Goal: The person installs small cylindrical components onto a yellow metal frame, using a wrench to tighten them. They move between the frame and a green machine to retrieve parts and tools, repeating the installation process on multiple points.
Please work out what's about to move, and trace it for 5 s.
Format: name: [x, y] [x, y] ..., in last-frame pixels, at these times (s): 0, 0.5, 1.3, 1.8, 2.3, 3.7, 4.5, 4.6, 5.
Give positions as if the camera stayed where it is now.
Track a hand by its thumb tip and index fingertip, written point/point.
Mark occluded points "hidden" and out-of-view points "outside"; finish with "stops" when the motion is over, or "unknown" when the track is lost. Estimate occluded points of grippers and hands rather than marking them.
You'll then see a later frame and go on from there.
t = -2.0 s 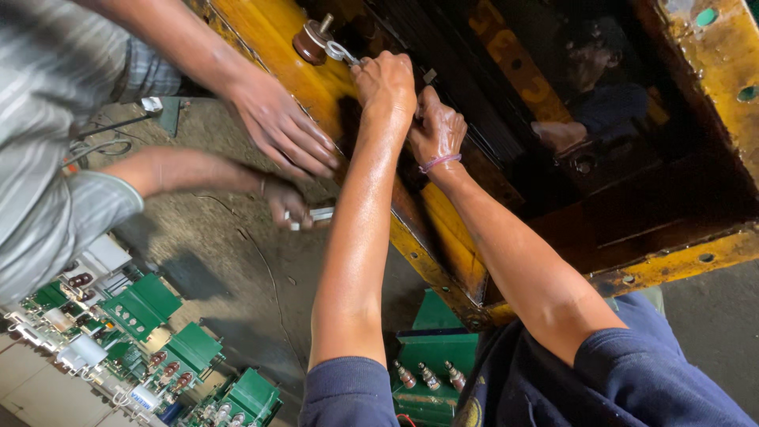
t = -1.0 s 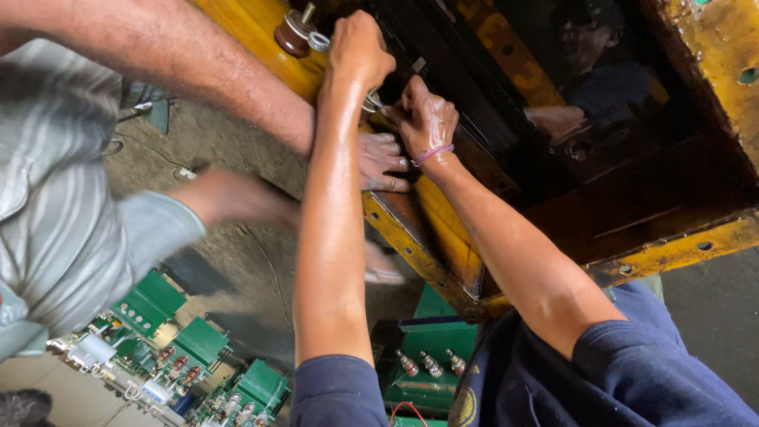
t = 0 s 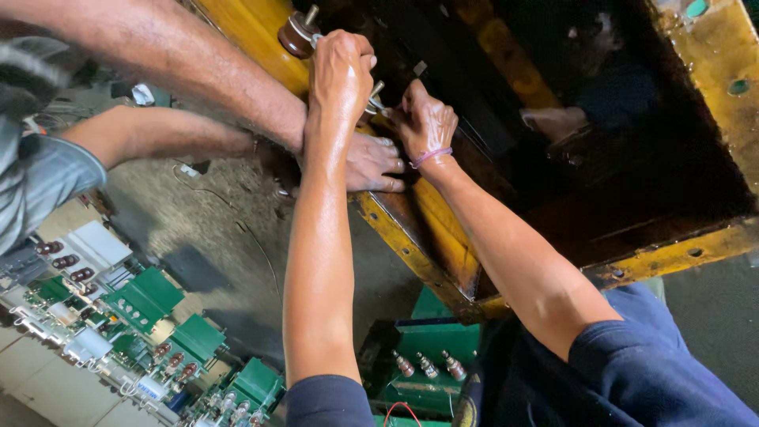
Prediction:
left hand: [372, 55]/[369, 51] [368, 60]/[371, 54] [370, 62]/[370, 57] [370, 62]/[371, 58] [368, 65]/[370, 60] [374, 73]/[375, 70] [372, 78]/[380, 73] [372, 72]/[376, 71] [367, 78]/[372, 80]

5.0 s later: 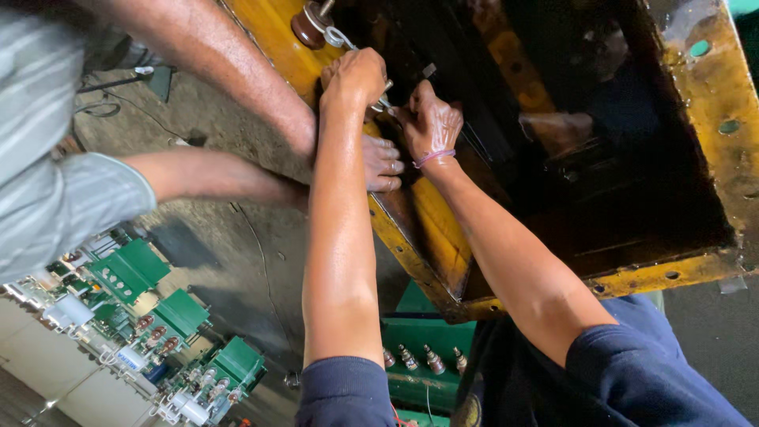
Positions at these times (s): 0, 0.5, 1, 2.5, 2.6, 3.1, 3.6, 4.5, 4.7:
black rubber washer: hidden hidden hidden hidden hidden hidden [445, 321] [511, 326] [508, 326]
small cylindrical bushing stud: hidden hidden hidden hidden hidden hidden [435, 311] [498, 314] [499, 315]
left hand: [376, 75]/[380, 77] [379, 75]/[385, 73] [380, 70]/[387, 71] [454, 270]/[432, 266] [448, 266]/[432, 259] [433, 317]/[426, 314] [444, 328]/[433, 325] [487, 373]/[483, 366] [483, 372]/[478, 365]

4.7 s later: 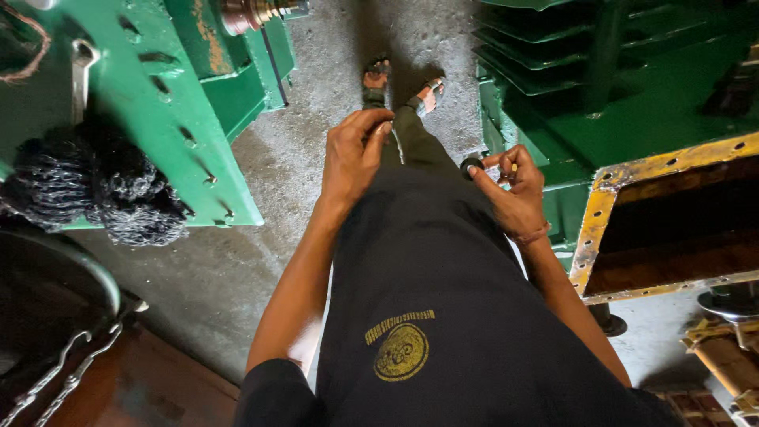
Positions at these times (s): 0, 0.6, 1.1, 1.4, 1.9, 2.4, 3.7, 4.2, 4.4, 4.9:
black rubber washer: [472, 167] [457, 170] [462, 157] [452, 117] [441, 62] outside outside outside outside outside
small cylindrical bushing stud: [503, 168] [485, 173] [487, 161] [480, 124] [477, 74] outside outside outside outside outside
left hand: [385, 125]/[387, 113] [354, 125]/[358, 117] [350, 110]/[352, 103] [343, 42]/[346, 35] outside outside outside unknown
right hand: [472, 170]/[502, 171] [456, 172]/[486, 177] [460, 157]/[487, 162] [452, 119]/[481, 128] [446, 68]/[478, 76] outside outside outside outside outside

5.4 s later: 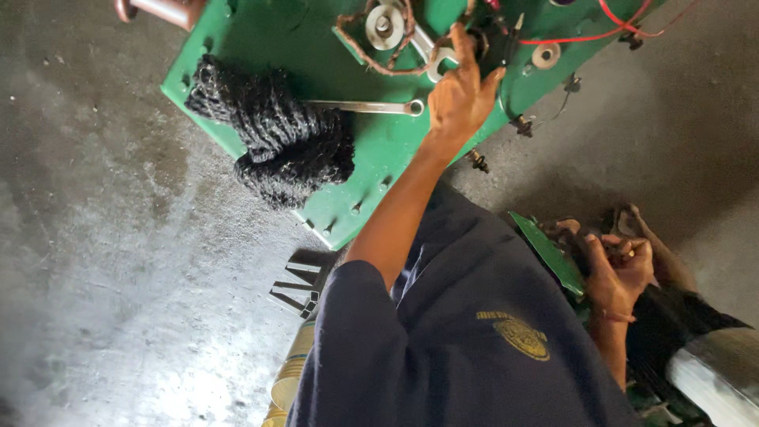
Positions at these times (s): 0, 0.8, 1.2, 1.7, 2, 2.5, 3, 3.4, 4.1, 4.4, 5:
black rubber washer: [586, 241] [579, 219] [574, 241] [534, 294] [529, 325] [548, 295] [552, 317] [533, 316] outside outside outside
small cylindrical bushing stud: [624, 253] [621, 231] [608, 259] [564, 319] [545, 342] [527, 350] [513, 357] [501, 363] hidden hidden hidden
black and grey yarn rag: [279, 133] [256, 134] [282, 138] [311, 141] [311, 141] [311, 141] [311, 141] hidden hidden hidden hidden
left hand: [497, 71]/[447, 27] [240, 123]/[224, 98] [278, 126]/[240, 81] [530, 270]/[539, 259] [532, 338]/[547, 330] [543, 304]/[556, 304] [553, 325]/[562, 325] [538, 317]/[543, 318] outside outside outside
right hand: [593, 238]/[614, 251] [590, 224]/[613, 239] [580, 245]/[602, 260] [540, 299]/[562, 321] [531, 330]/[546, 351] [564, 362]/[538, 344] [482, 335]/[497, 329] [498, 368]/[492, 345] outside/[481, 411] [483, 425]/[482, 410] [488, 423]/[484, 411]

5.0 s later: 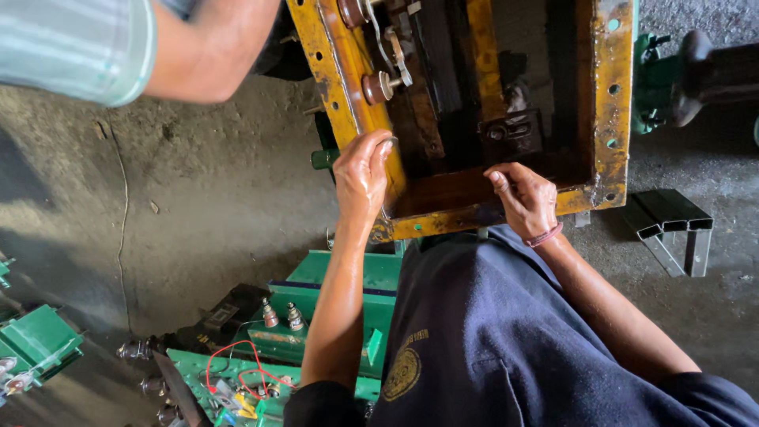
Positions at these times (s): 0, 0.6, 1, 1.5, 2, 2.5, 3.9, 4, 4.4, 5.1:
black rubber washer: [387, 140] [387, 153] [386, 168] [393, 165] [396, 177] [398, 182] [405, 177] [405, 176] [403, 173] [392, 153]
left hand: [385, 143]/[385, 132] [382, 154]/[383, 139] [382, 168]/[382, 155] [383, 166]/[389, 152] [393, 175]/[392, 166] [398, 178]/[397, 164] [403, 175]/[401, 162] [403, 175]/[401, 162] [401, 170]/[400, 157] [391, 152]/[391, 140]
right hand: [491, 174]/[491, 172] [489, 172]/[492, 170] [487, 172]/[489, 169] [485, 171]/[488, 170] [482, 174]/[484, 172] [498, 167]/[496, 177] [478, 173]/[484, 171] [478, 174]/[485, 171] [479, 174]/[485, 172] [497, 152]/[501, 166]

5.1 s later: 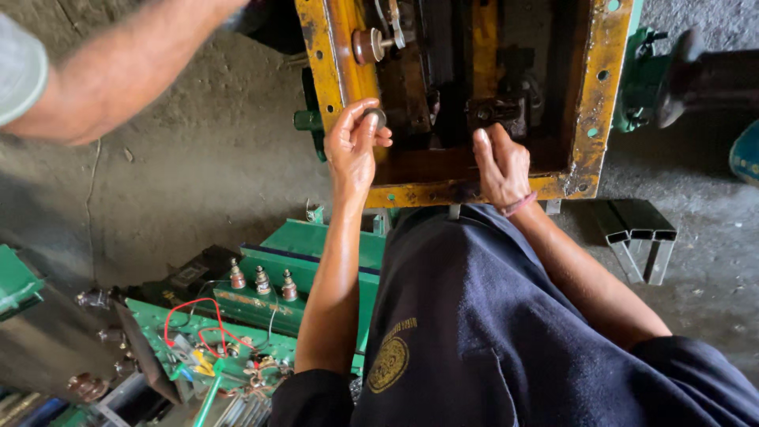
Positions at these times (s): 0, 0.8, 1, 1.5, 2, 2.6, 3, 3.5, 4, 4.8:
black rubber washer: [375, 119] [403, 156] [400, 156] [417, 183] [433, 233] [508, 219] [566, 212] outside outside hidden
left hand: [374, 118]/[376, 105] [401, 150]/[405, 138] [398, 152]/[402, 140] [412, 187]/[413, 167] [426, 225]/[432, 219] [489, 219]/[497, 201] [557, 214]/[560, 194] outside outside unknown
right hand: [479, 130]/[482, 146] [494, 105]/[506, 111] [506, 118]/[517, 123] [526, 173]/[524, 183] [514, 208]/[518, 217] [596, 189]/[594, 184] [719, 156]/[674, 172] outside outside unknown

